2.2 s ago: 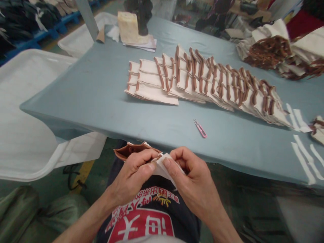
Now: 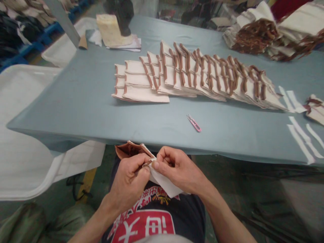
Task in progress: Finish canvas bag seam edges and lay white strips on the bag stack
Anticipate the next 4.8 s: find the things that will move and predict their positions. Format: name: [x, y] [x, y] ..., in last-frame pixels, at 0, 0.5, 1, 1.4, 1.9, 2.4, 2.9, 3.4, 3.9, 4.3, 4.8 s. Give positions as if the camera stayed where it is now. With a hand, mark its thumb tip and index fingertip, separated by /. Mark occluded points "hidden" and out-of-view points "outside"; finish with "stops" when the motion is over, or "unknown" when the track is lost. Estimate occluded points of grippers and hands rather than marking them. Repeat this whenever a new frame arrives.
cream canvas bag with brown lining: [148, 161] [151, 169] [160, 185] [164, 190] [160, 188] [170, 185] [176, 183] [166, 190] [157, 188] [163, 193] [183, 194]
left hand: [147, 167]/[151, 178] [153, 168]/[157, 183] [152, 171]/[153, 184] [158, 176]/[164, 184] [152, 172]/[157, 179] [153, 163]/[162, 173] [161, 175]/[182, 175] [159, 179]/[165, 172] [157, 174]/[143, 181] [157, 167]/[149, 177] [190, 168]/[164, 181]
right hand: [150, 165]/[159, 167] [160, 167]/[163, 165] [174, 153]/[173, 156] [161, 178]/[170, 172] [170, 174]/[178, 175] [171, 167]/[178, 169] [177, 177]/[174, 175] [174, 179]/[175, 180] [162, 178]/[169, 180] [163, 179]/[169, 182] [183, 177]/[192, 185]

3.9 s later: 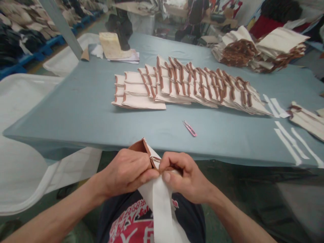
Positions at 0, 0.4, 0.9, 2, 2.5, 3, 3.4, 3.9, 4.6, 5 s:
cream canvas bag with brown lining: [157, 188] [163, 191] [181, 193] [175, 198] [165, 171] [160, 183] [176, 185] [175, 187] [171, 188] [162, 195]
left hand: [157, 174]/[143, 183] [156, 165]/[149, 178] [186, 167]/[163, 180] [170, 188]/[158, 199] unknown
right hand: [161, 178]/[168, 180] [162, 179]/[168, 182] [181, 177]/[189, 184] [181, 188]/[184, 199] [197, 221]/[184, 183] [188, 160]/[184, 167] [190, 150]/[194, 161] [182, 150]/[189, 159] [179, 164]/[182, 160] [174, 163]/[178, 168]

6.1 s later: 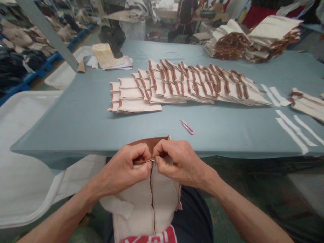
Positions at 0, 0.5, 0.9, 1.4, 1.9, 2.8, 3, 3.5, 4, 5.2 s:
cream canvas bag with brown lining: [147, 192] [143, 194] [162, 186] [168, 178] [161, 183] [143, 195] [147, 199] [155, 194] [167, 177] [165, 181]
left hand: [145, 165]/[141, 169] [144, 158]/[145, 166] [153, 152]/[154, 158] [155, 152]/[162, 154] [149, 156]/[156, 155] [154, 167]/[141, 178] [158, 169]/[142, 182] [162, 166]/[135, 177] [136, 141]/[115, 156] [159, 155]/[156, 165]
right hand: [160, 158]/[157, 161] [157, 158]/[154, 155] [170, 156]/[173, 158] [174, 158]/[174, 159] [171, 161]/[171, 164] [153, 178]/[170, 173] [149, 193]/[172, 174] [163, 161]/[175, 165] [201, 159]/[194, 159] [168, 157]/[168, 161]

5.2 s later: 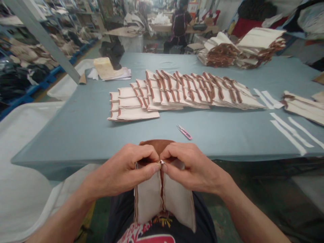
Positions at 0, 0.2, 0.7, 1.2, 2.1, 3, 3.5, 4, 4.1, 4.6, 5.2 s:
cream canvas bag with brown lining: [162, 189] [160, 186] [161, 186] [159, 189] [160, 181] [149, 188] [159, 191] [174, 187] [176, 186] [175, 182] [167, 187]
left hand: [156, 163]/[153, 172] [150, 163]/[152, 171] [155, 169]/[157, 177] [144, 173]/[153, 176] [149, 163]/[148, 169] [144, 173]/[146, 180] [150, 171]/[149, 181] [154, 172]/[162, 174] [156, 171]/[164, 173] [163, 168]/[158, 177] [157, 177]/[155, 181]
right hand: [164, 164]/[165, 168] [165, 162]/[163, 167] [168, 167]/[165, 171] [166, 167]/[163, 174] [159, 167]/[163, 169] [159, 172]/[156, 177] [164, 176]/[163, 177] [171, 175]/[171, 175] [172, 172]/[171, 172] [175, 172]/[175, 174] [166, 177]/[169, 180]

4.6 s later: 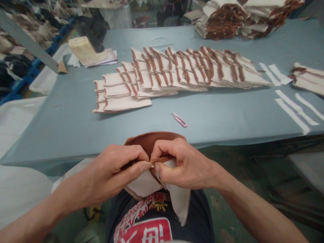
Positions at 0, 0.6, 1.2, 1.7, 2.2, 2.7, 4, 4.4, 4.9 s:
cream canvas bag with brown lining: [159, 179] [150, 185] [134, 201] [134, 196] [118, 207] [139, 192] [152, 178] [144, 182] [141, 184]
left hand: [146, 164]/[142, 174] [139, 174]/[138, 178] [132, 183]/[113, 200] [116, 179]/[115, 187] [75, 188]/[76, 196] [109, 162]/[106, 176] [151, 157]/[148, 165] [142, 161]/[142, 168] [127, 157]/[135, 163]
right hand: [160, 167]/[159, 170] [150, 173]/[152, 177] [141, 192]/[141, 194] [140, 158]/[154, 160] [143, 158]/[160, 164] [145, 168]/[163, 168] [149, 162]/[164, 157] [148, 159]/[156, 161] [145, 156]/[147, 158]

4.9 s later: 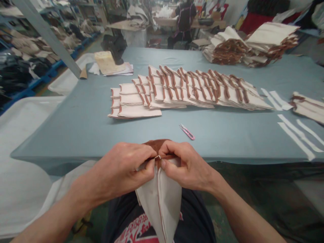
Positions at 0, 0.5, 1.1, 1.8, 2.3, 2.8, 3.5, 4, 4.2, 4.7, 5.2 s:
cream canvas bag with brown lining: [159, 189] [158, 188] [163, 185] [158, 192] [162, 199] [169, 197] [156, 190] [149, 198] [148, 201] [158, 211] [172, 197]
left hand: [147, 161]/[153, 168] [153, 160]/[149, 167] [162, 164]/[155, 174] [155, 169]/[150, 179] [145, 167]/[144, 176] [156, 161]/[154, 170] [140, 166]/[158, 168] [139, 171]/[140, 180] [144, 173]/[138, 185] [160, 173]/[139, 187] [172, 178]/[138, 190]
right hand: [164, 163]/[166, 164] [160, 165]/[169, 166] [164, 164]/[167, 165] [167, 162]/[165, 171] [164, 164]/[163, 169] [168, 165]/[172, 167] [157, 169]/[163, 169] [156, 171]/[159, 178] [156, 174]/[157, 180] [160, 174]/[169, 184] [181, 165]/[186, 171]

